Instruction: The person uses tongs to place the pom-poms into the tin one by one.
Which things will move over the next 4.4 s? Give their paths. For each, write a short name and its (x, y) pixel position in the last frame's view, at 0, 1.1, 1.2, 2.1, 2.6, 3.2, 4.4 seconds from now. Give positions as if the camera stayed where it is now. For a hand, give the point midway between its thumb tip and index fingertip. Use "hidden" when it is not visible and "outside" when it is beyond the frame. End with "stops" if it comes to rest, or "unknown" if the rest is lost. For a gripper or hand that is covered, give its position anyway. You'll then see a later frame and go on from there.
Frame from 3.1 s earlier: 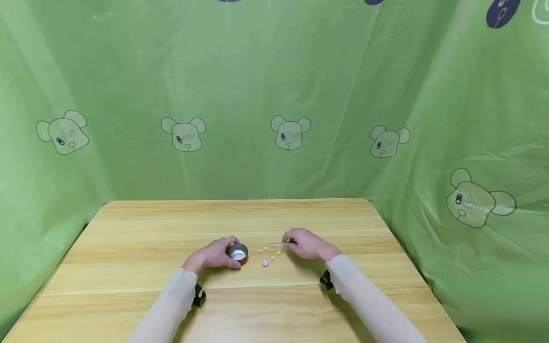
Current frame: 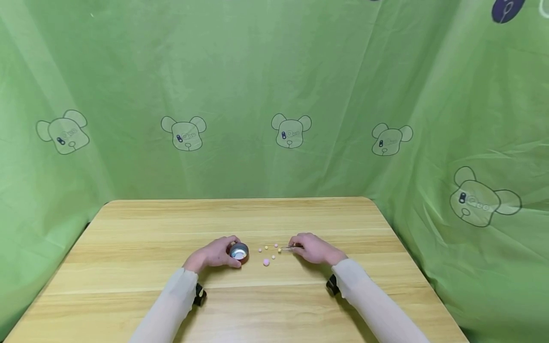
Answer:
metal tongs: (291, 248) (283, 240) (279, 239) (260, 241) (255, 245) (255, 245) (271, 243)
small yellow pom-pom: (280, 251) (272, 243) (267, 242) (248, 244) (243, 249) (243, 250) hidden
right hand: (303, 248) (295, 241) (292, 240) (273, 242) (268, 244) (268, 245) (283, 243)

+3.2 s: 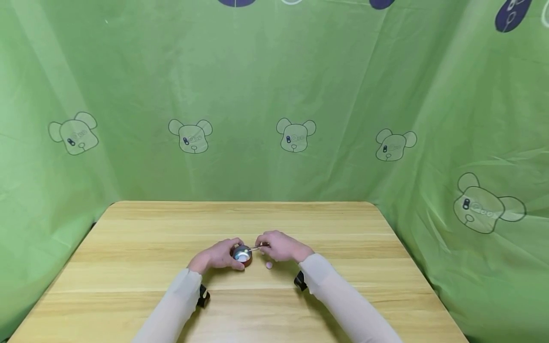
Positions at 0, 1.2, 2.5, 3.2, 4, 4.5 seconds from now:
metal tongs: (258, 248) (275, 246) (288, 254) stops
right hand: (271, 248) (287, 246) (300, 254) stops

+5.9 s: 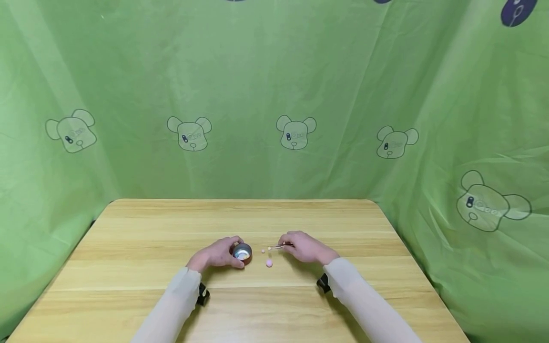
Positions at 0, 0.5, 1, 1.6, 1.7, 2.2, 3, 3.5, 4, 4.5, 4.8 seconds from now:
metal tongs: (281, 246) (277, 245) (272, 243) (264, 243) (262, 243) (260, 244) (258, 245) (258, 246) (261, 245) (272, 248) (277, 250)
small pale pink pom-pom: (269, 249) (266, 247) (260, 247) (252, 246) (251, 246) (248, 247) (246, 250) hidden hidden hidden hidden
right hand: (294, 246) (290, 245) (285, 243) (277, 243) (275, 243) (273, 245) (271, 246) (271, 246) (275, 245) (285, 248) (289, 251)

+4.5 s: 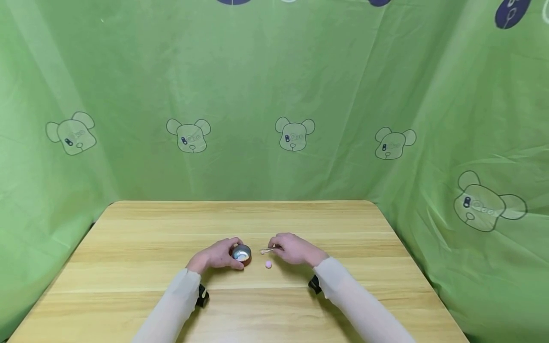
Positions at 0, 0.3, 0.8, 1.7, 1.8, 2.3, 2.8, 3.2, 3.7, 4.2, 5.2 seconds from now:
metal tongs: (271, 249) (276, 251) (279, 256) (280, 259) (280, 259) (281, 259) (281, 261) (281, 261) (281, 261) (283, 258) (284, 252)
right hand: (284, 249) (288, 251) (292, 256) (293, 259) (293, 259) (295, 259) (295, 260) (294, 260) (294, 261) (295, 259) (296, 252)

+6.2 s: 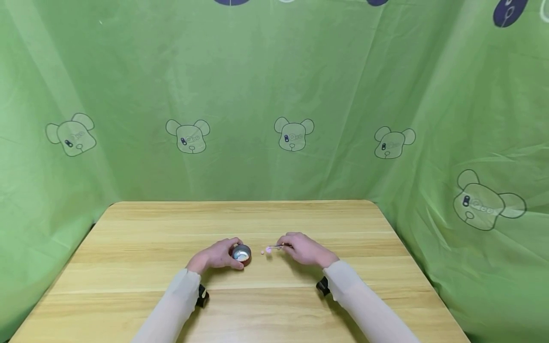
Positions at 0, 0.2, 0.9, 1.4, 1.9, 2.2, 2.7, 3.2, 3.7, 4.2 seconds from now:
metal tongs: (280, 246) (278, 244) (270, 241) (263, 241) (257, 244) (256, 245) (256, 248) stops
large pink pom-pom: (269, 250) (267, 248) (259, 245) (252, 246) (246, 248) (245, 250) (245, 252) stops
right hand: (293, 246) (291, 245) (283, 241) (276, 242) (271, 244) (270, 245) stops

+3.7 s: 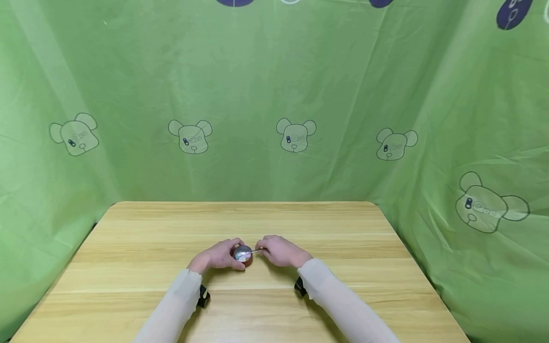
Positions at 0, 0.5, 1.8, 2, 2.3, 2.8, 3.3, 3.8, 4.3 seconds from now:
metal tongs: (258, 251) (259, 251) (276, 245) (281, 244) (287, 244) (291, 245) stops
right hand: (272, 250) (273, 249) (288, 246) (292, 245) (298, 245) (304, 245) stops

